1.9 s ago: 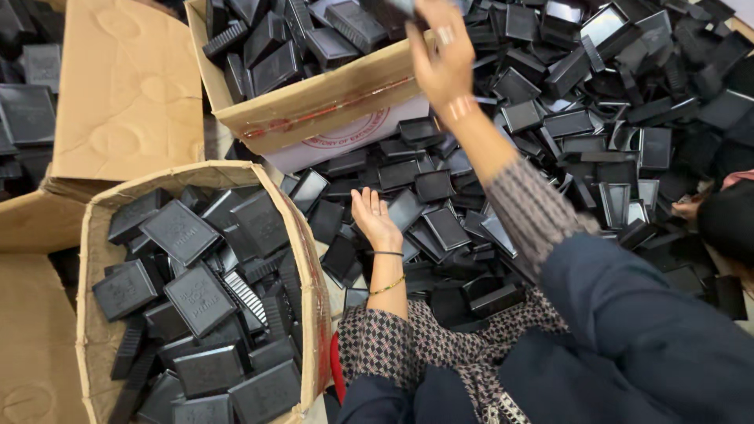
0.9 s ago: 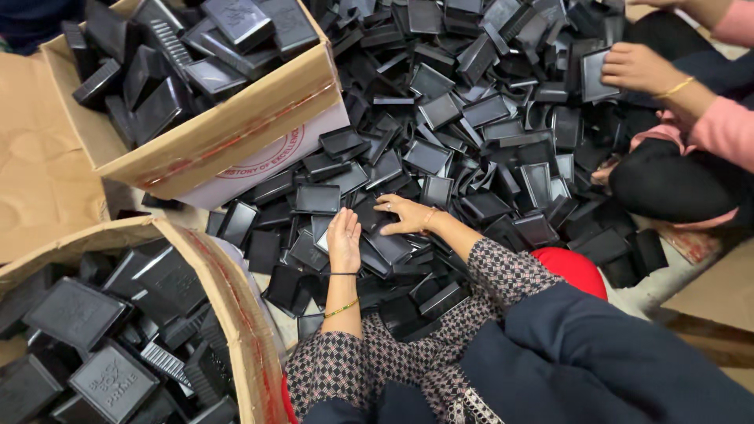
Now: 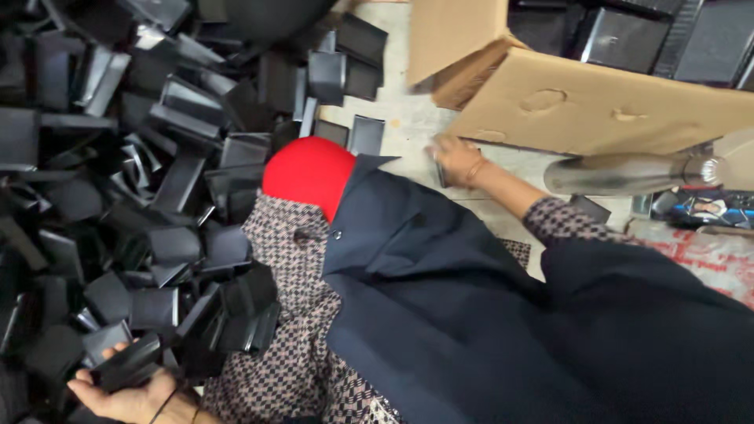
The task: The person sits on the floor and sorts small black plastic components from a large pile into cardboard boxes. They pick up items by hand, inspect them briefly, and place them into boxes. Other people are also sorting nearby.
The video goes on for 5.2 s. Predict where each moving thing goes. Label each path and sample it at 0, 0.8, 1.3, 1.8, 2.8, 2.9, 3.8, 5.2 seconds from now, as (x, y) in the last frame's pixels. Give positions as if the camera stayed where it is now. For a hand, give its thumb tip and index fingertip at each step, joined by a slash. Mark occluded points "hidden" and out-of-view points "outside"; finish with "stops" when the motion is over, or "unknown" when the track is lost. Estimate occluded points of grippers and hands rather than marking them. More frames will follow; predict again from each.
black plastic case half: (127, 363) (161, 343) (156, 330) (178, 292) (199, 401) outside outside outside
ribbed black plastic case half: hidden hidden outside outside (190, 397) outside outside outside
left hand: (65, 389)/(82, 373) (95, 390)/(113, 349) (116, 363)/(122, 323) (146, 300)/(163, 256) (177, 349)/(193, 365) (184, 378)/(179, 411) (197, 327)/(169, 344) (270, 274)/(219, 302)
right hand: (449, 167)/(431, 145) outside outside (80, 155)/(21, 96) (238, 316)/(217, 312) (237, 321)/(201, 313) (245, 269)/(206, 266) (97, 134)/(55, 120)

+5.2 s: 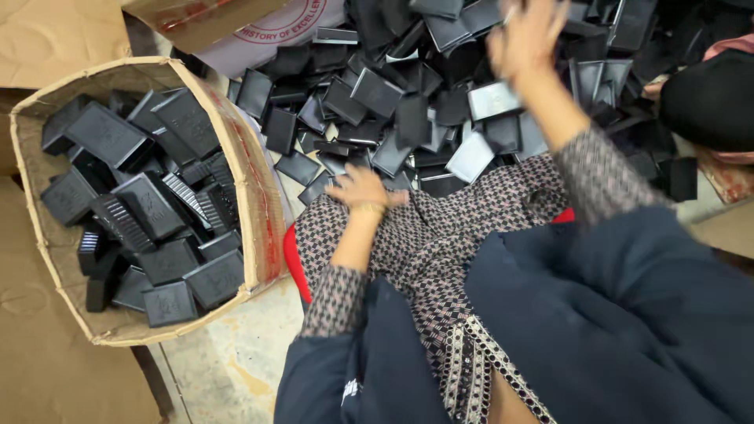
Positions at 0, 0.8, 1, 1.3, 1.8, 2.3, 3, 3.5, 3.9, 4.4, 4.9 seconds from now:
black plastic case half: hidden hidden hidden hidden hidden hidden hidden (361, 159) (393, 150) (391, 152) (407, 123)
ribbed black plastic case half: hidden hidden hidden hidden hidden hidden hidden hidden outside outside (410, 118)
left hand: (404, 198)/(360, 170) (385, 178)/(359, 169) (353, 184)/(326, 180) (369, 155)/(337, 164) (411, 113)/(402, 110) (398, 121)/(384, 127) (381, 118)/(374, 102) (345, 146)/(339, 130) (383, 150)/(379, 145) (384, 133)/(387, 131) (399, 98)/(407, 99)
right hand: (496, 32)/(502, 4) (392, 209)/(375, 208) (384, 210)/(366, 207) (409, 188)/(400, 167) (488, 8)/outside (409, 193)/(403, 189) (439, 80)/(443, 83) outside outside (497, 20)/(501, 3) (429, 112)/(424, 91)

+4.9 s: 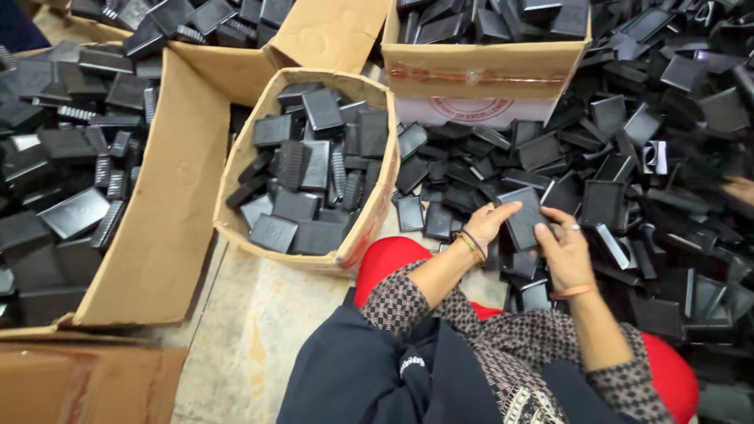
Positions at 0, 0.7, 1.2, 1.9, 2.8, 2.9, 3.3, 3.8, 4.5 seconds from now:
black plastic case half: (520, 219) (460, 245) (467, 245) (440, 264) (309, 186) stops
ribbed black plastic case half: (524, 217) (464, 241) (472, 241) (442, 262) (309, 186) stops
ribbed black plastic case half: hidden hidden hidden hidden hidden hidden hidden (707, 247) (485, 242)
left hand: (515, 204)/(520, 209) (434, 194)/(469, 198) (438, 202)/(468, 203) (428, 254)/(406, 240) (313, 199)/(280, 184) (349, 196)/(326, 178) (454, 199)/(466, 202) (447, 206)/(458, 210) (458, 208)/(485, 216)
right hand: (537, 227)/(541, 209) (470, 255)/(475, 227) (472, 259)/(481, 232) (447, 288)/(452, 266) (544, 251)/(563, 243) (516, 257)/(533, 248) (529, 262)/(544, 245) (683, 250)/(727, 234) (484, 252)/(489, 232)

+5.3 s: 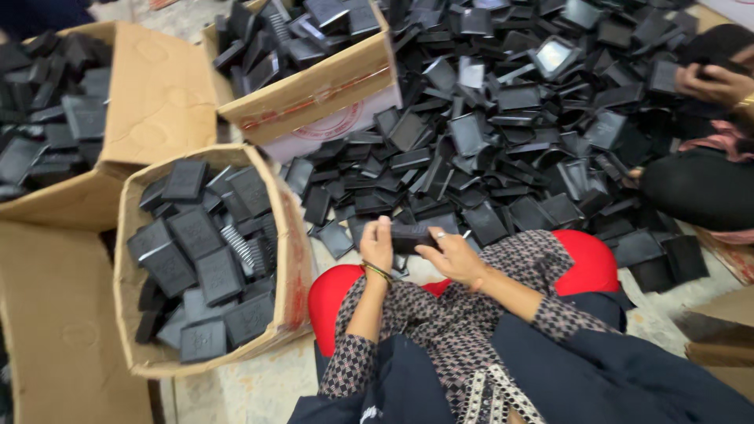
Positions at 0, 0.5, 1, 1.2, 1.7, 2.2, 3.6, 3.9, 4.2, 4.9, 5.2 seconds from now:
black plastic case half: (410, 237) (185, 251) (221, 278) (221, 278) (221, 278) (221, 278) (221, 278) hidden hidden hidden hidden
ribbed black plastic case half: (410, 233) (185, 251) (221, 278) (221, 278) (221, 278) (221, 278) (221, 278) hidden hidden hidden hidden
black plastic case half: hidden hidden (599, 168) (586, 152) (397, 242) (426, 265) (412, 244) (262, 240) (164, 260) (174, 259) (174, 259)
black plastic case lid: hidden hidden hidden hidden hidden (448, 241) (415, 241) (262, 240) (164, 260) (174, 259) (174, 259)
left hand: (384, 217)/(388, 226) (209, 253)/(175, 272) (221, 260)/(213, 265) (331, 230)/(326, 230) (386, 223)/(389, 218) (426, 233)/(427, 238) (398, 238)/(393, 226) (263, 264)/(245, 267) (226, 269)/(190, 268) (384, 205)/(355, 203) (395, 205)/(357, 210)
right hand: (421, 252)/(424, 242) (457, 225)/(460, 200) (583, 175)/(599, 159) (578, 152)/(591, 140) (490, 193)/(495, 182) (446, 215)/(446, 202) (426, 255)/(420, 240) (417, 257)/(412, 235) (435, 241)/(436, 223) (470, 138)/(483, 120) (431, 129)/(448, 103)

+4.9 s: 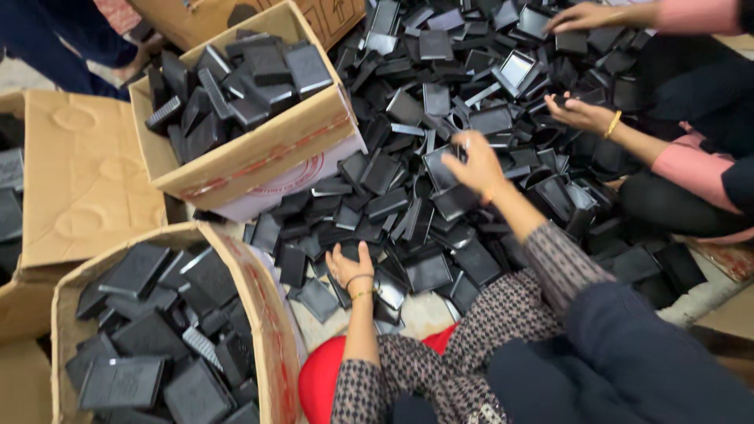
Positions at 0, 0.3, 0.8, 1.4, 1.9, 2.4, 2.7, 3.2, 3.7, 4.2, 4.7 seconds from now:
cardboard box with red stamp logo: (247, 118) (247, 118) (247, 118) (247, 118) (247, 118) (260, 126) (253, 135) (243, 132) stops
left hand: (364, 240)/(333, 242) (376, 238)/(336, 247) (380, 237)/(350, 244) (377, 234)/(351, 245) (377, 234)/(348, 242) (387, 236)/(358, 244) (393, 234)/(366, 246) (384, 235)/(359, 243) (379, 235)/(351, 242) stops
right hand: (444, 163)/(455, 142) (401, 156)/(415, 126) (431, 217)/(428, 187) (444, 242)/(457, 205) (447, 240)/(458, 207) (335, 125)/(352, 81) (316, 149)/(342, 99) (336, 173)/(342, 128) (463, 216)/(474, 186) (453, 221)/(468, 201) (452, 221)/(468, 203)

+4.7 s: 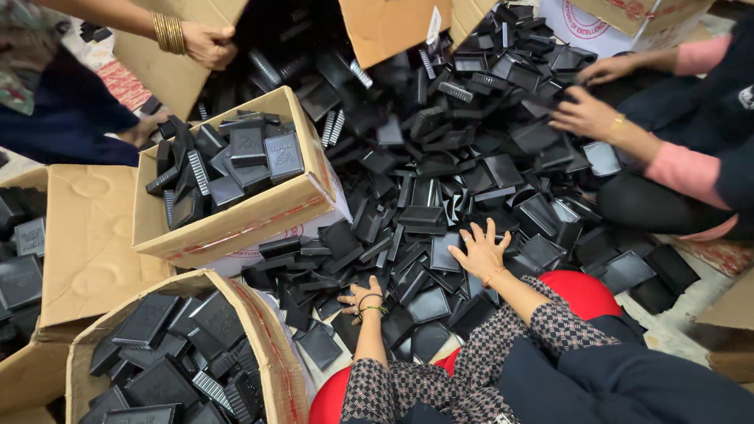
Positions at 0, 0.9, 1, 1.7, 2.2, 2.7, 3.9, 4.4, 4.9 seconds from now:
right hand: (449, 248)/(462, 230) (446, 247)/(460, 230) (447, 248)/(460, 231) (447, 248)/(461, 230) (448, 248)/(461, 230) (453, 244)/(466, 232) (458, 233)/(472, 223) (449, 226)/(464, 219) (449, 227)/(462, 219)

